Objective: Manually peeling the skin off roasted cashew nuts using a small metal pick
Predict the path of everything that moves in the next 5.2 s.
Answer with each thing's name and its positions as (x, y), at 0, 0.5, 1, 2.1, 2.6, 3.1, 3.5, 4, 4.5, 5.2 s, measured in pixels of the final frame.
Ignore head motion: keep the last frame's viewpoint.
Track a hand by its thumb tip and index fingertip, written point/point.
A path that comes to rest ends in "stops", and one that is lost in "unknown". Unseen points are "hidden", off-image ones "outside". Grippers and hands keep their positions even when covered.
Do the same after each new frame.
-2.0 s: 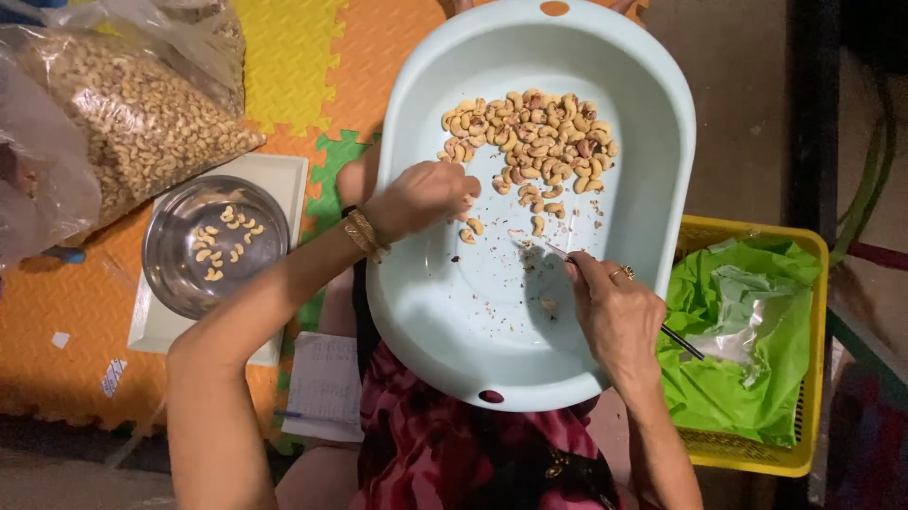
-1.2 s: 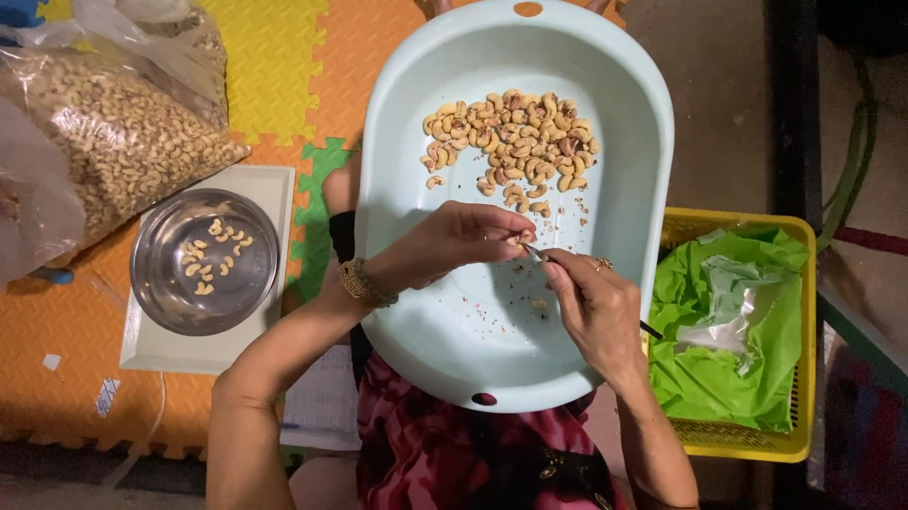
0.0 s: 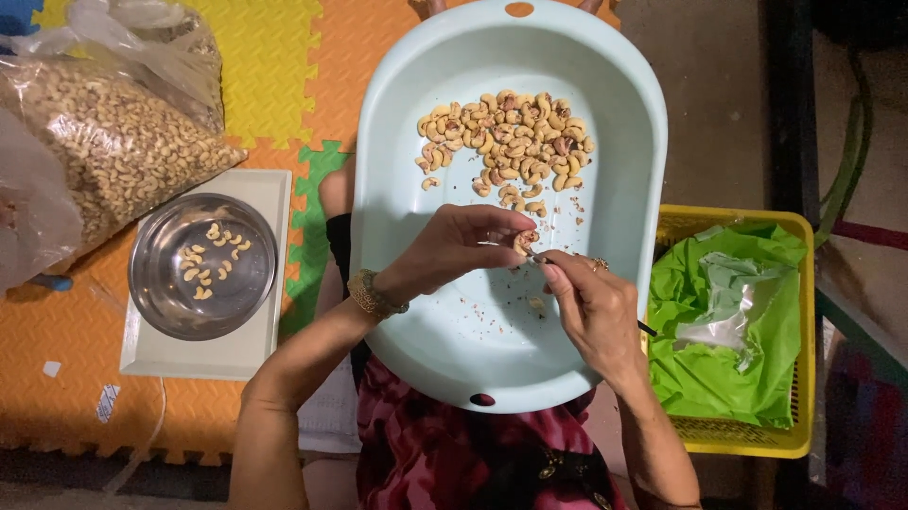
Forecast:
right hand: (550, 269)/(539, 260) (544, 267)/(535, 260) (540, 267)/(536, 260) (556, 257)/(548, 252) (558, 259)/(547, 254) (553, 260)/(545, 257) (544, 257)/(544, 252) (545, 257)/(536, 257) (560, 253)/(539, 265) (542, 266)/(536, 257)

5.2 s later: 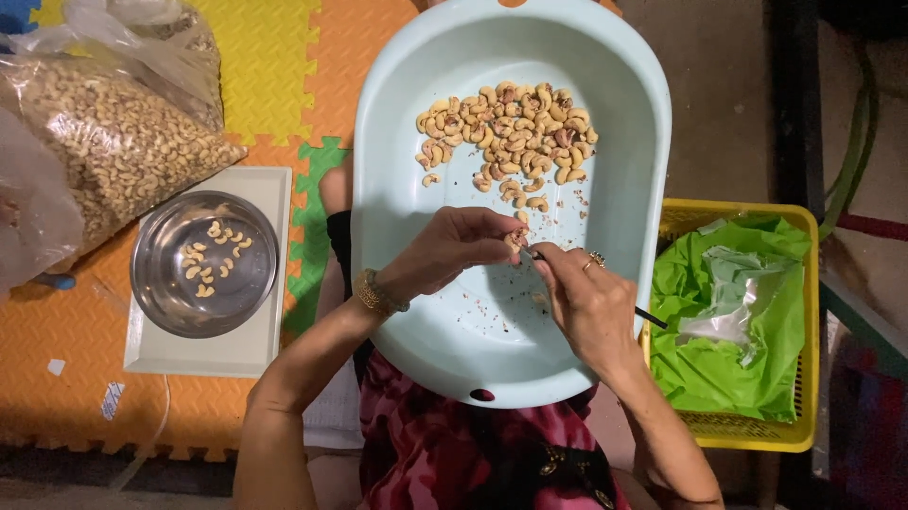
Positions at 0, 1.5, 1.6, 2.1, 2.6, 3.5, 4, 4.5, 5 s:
small metal pick with black handle: (592, 286) (592, 280) (591, 280) (589, 280) (588, 280) (584, 271) (583, 271) stops
left hand: (506, 252)/(519, 233) (513, 253)/(518, 220) (512, 254)/(515, 220) (514, 258)/(515, 226) (516, 248)/(516, 218) (511, 249)/(520, 219) (509, 245)/(518, 218) stops
right hand: (543, 261)/(536, 252) (549, 255)/(544, 242) (545, 256)/(540, 243) (542, 255)/(537, 244) (545, 255)/(539, 244) (555, 239)/(534, 234) (551, 236)/(531, 234) (548, 237)/(527, 236) (545, 237)/(524, 229)

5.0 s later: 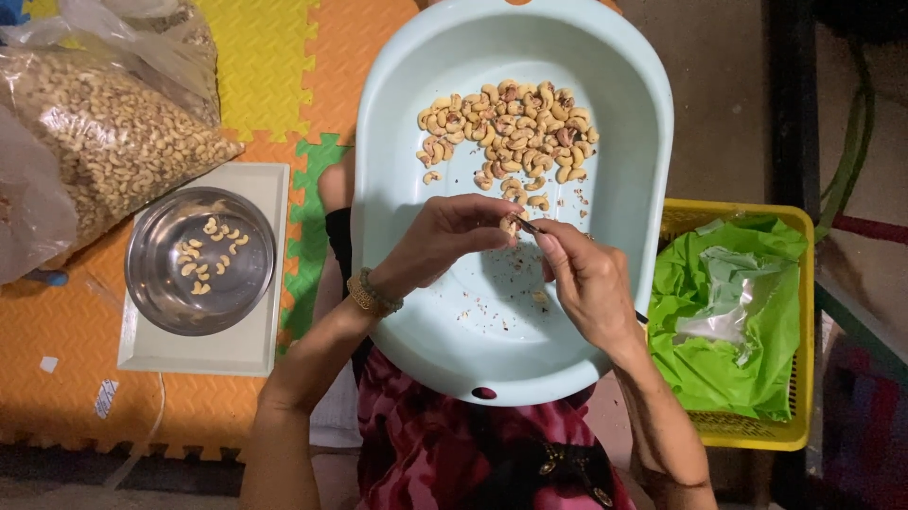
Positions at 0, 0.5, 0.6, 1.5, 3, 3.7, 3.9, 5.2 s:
left hand: (501, 241)/(515, 213) (500, 240)/(513, 213) (501, 240)/(515, 213) (506, 243)/(512, 211) (511, 248)/(520, 218) stops

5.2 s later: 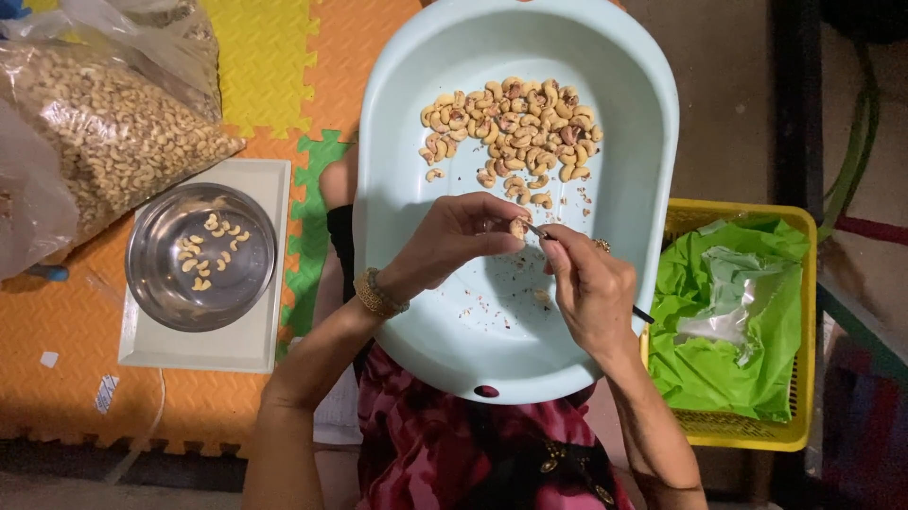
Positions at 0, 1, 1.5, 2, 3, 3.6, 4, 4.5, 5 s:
small metal pick with black handle: (587, 271) (592, 276) (588, 276) (589, 278) (592, 281) (591, 280) (606, 267) (596, 273) (607, 261)
right hand: (551, 241)/(540, 230) (542, 247)/(541, 233) (550, 245)/(541, 234) (545, 248)/(536, 237) (549, 251)/(549, 241) (543, 250)/(545, 240) (564, 233)/(567, 228) (553, 243)/(556, 235) (567, 227)/(566, 216)

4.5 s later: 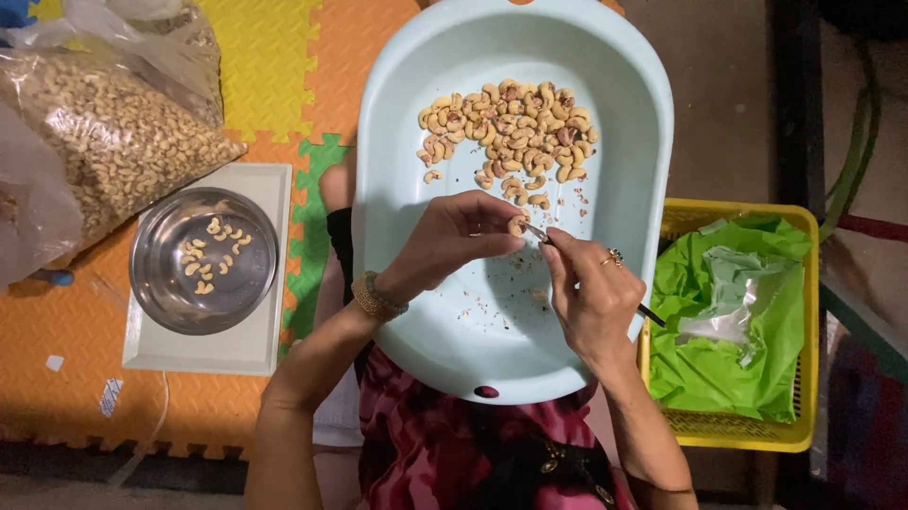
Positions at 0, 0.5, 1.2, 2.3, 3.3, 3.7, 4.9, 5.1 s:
left hand: (515, 251)/(520, 220) (513, 253)/(525, 226) (511, 250)/(528, 223) (511, 250)/(529, 223) (505, 247)/(519, 219) (496, 243)/(516, 223) (496, 222)/(519, 220) (497, 223)/(520, 220)
right hand: (549, 244)/(553, 236) (563, 228)/(562, 217) (555, 250)/(546, 237) (549, 246)/(541, 233) (546, 255)/(546, 243) (547, 256)/(543, 246) (556, 243)/(543, 232) (555, 243)/(541, 233)

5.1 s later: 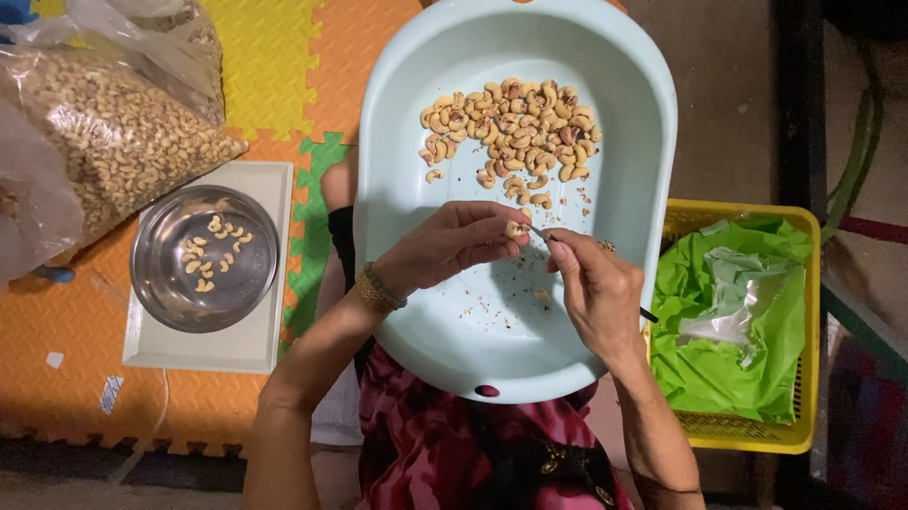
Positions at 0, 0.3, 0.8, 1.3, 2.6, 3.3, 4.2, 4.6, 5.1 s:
left hand: (500, 223)/(522, 220) (500, 223)/(521, 219) (502, 228)/(523, 216) (500, 228)/(520, 214) (504, 234)/(526, 217) stops
right hand: (558, 243)/(544, 233) (558, 242)/(544, 231) (553, 243)/(542, 232) (547, 241)/(537, 233) (551, 245)/(540, 236) (555, 243)/(542, 235) (555, 252)/(541, 241) stops

